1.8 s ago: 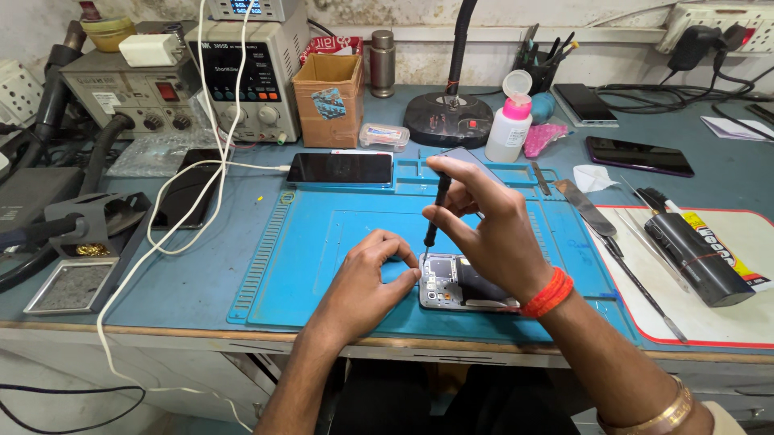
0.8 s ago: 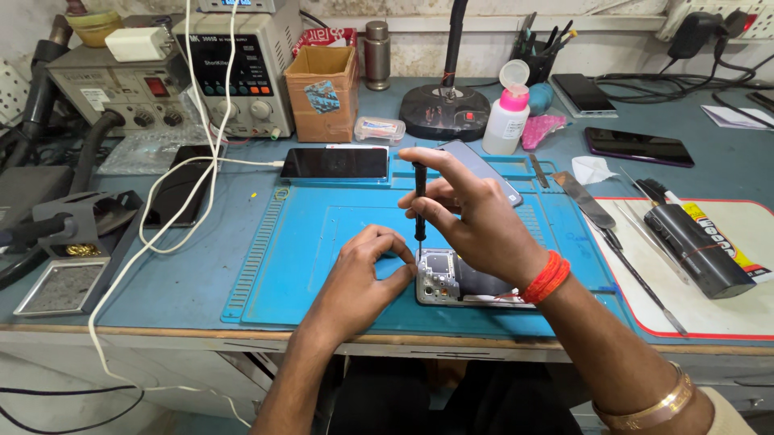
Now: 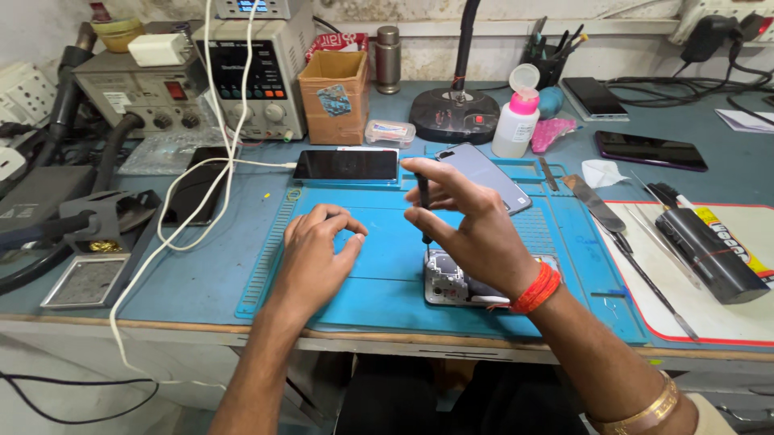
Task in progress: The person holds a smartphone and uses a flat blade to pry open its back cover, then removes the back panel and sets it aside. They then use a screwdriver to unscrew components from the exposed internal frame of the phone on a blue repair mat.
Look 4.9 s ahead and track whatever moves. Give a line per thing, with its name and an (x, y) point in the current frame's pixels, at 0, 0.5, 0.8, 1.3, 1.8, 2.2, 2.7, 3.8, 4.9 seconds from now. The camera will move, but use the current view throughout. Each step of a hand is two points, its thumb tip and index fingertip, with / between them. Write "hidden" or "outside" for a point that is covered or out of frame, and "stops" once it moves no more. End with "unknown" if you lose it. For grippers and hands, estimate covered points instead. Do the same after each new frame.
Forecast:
black precision screwdriver: (426, 211) (437, 206) (436, 207) (430, 208) (436, 206) (433, 207) (433, 209) (446, 201) (443, 203)
left hand: (359, 240)/(359, 236) (385, 243)/(384, 206) (439, 231)/(422, 170) (439, 230)/(415, 170) (435, 231)/(415, 175) (443, 236)/(420, 175) (444, 249)/(430, 191) (412, 253)/(407, 249) (357, 238)/(359, 223)
right hand: (412, 215)/(407, 161) (431, 202)/(430, 156) (437, 196)/(426, 155) (433, 205)/(418, 159) (440, 201)/(427, 156) (434, 208)/(424, 158) (431, 212)/(426, 154) (441, 198)/(446, 148) (428, 198)/(435, 150)

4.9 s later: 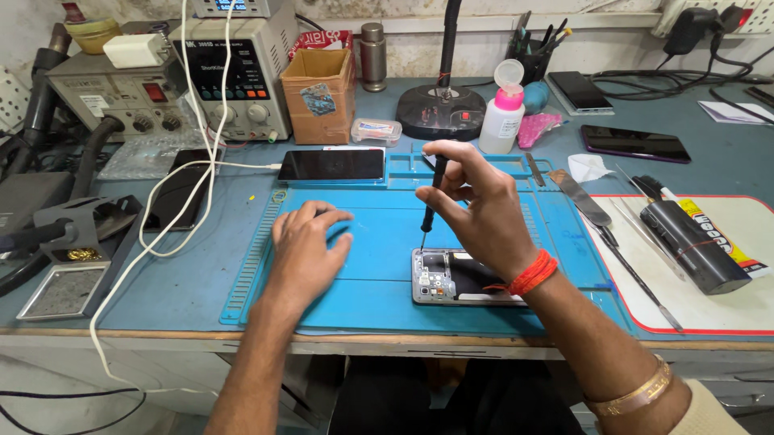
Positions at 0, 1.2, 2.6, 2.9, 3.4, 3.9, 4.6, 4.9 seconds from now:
black precision screwdriver: (432, 201) (422, 203) (432, 196) (436, 214) (434, 220) (429, 225) stops
left hand: (348, 238)/(349, 223) (440, 226)/(408, 163) (418, 255)/(414, 247) (395, 250)/(392, 245) (355, 237)/(353, 235) (378, 236)/(376, 210) (456, 243)/(428, 183) (442, 242)/(421, 187)
right hand: (417, 196)/(422, 147) (415, 199)/(408, 151) (431, 190)/(428, 134) (428, 213)/(428, 156) (419, 221)/(425, 168) (425, 225)/(413, 177) (429, 222)/(415, 169) (411, 220)/(409, 169)

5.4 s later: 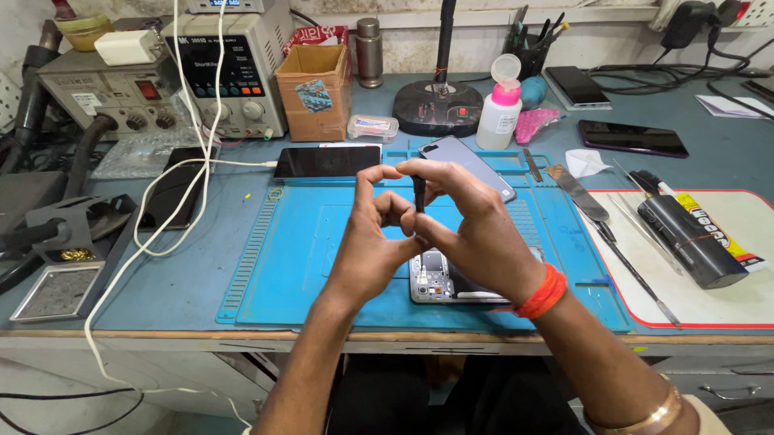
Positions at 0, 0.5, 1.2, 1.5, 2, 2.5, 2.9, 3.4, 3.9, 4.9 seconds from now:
black precision screwdriver: (420, 219) (423, 217) (428, 215) (425, 219) (434, 210) (439, 229) (439, 234) (439, 236) (432, 233) (432, 235)
left hand: (437, 237)/(403, 172) (439, 239)/(418, 185) (437, 254)/(416, 186) (423, 270)/(415, 230) (420, 270)/(417, 263) (399, 256)/(396, 252) (398, 255)/(396, 250) (353, 239)/(352, 236) (408, 257)/(407, 208) (445, 267)/(423, 187)
right hand: (408, 221)/(401, 166) (412, 221)/(410, 160) (416, 218)/(417, 157) (418, 223)/(412, 161) (427, 211)/(431, 148) (430, 225)/(432, 170) (418, 232)/(433, 174) (424, 234)/(428, 183) (416, 233)/(415, 173) (423, 232)/(416, 176)

